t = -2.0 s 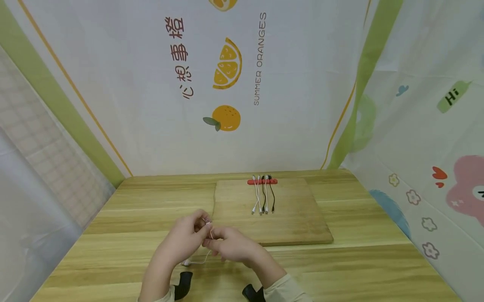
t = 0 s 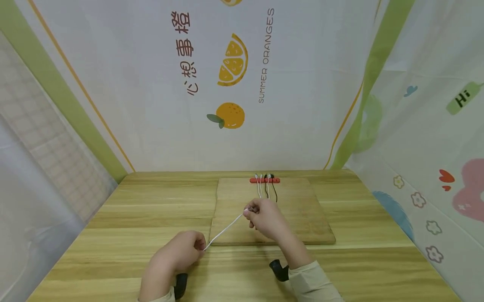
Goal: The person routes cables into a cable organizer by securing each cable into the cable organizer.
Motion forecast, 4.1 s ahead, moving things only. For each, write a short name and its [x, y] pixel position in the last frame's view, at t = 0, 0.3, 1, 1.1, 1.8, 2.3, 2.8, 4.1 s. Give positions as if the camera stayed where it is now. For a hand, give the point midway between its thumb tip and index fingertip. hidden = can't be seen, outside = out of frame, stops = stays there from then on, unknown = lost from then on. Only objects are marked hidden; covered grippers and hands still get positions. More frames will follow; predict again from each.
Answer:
white charging cable: [225, 230] [233, 223] [256, 221] [261, 217] [282, 214] [284, 205] [284, 196] [278, 187]
left hand: [201, 254] [213, 252] [241, 243] [249, 243] [268, 236] [280, 233] [283, 219] [280, 208]
right hand: [241, 215] [247, 205] [260, 200] [263, 199] [284, 187] [282, 181] [277, 176] [273, 173]

